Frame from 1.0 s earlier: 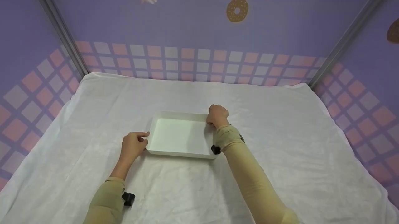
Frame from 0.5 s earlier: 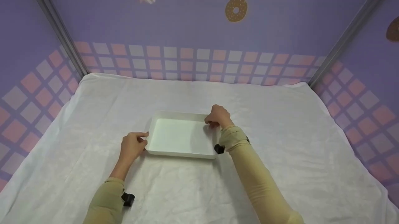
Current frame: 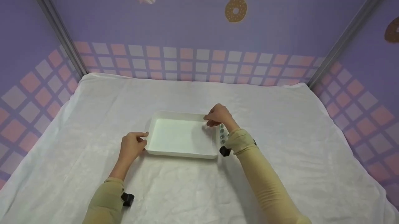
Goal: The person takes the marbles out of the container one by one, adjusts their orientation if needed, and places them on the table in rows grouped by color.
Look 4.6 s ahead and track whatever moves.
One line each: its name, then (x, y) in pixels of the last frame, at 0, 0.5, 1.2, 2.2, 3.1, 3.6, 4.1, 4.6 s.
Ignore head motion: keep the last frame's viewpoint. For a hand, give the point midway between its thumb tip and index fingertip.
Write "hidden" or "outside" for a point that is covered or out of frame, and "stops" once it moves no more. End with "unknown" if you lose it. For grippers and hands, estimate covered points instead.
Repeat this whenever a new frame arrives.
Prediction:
blue glass marble: (205, 118) (207, 116) (221, 129) (232, 143) (233, 153) stops
right hand: (203, 116) (204, 115) (218, 127) (230, 141) (230, 151) stops

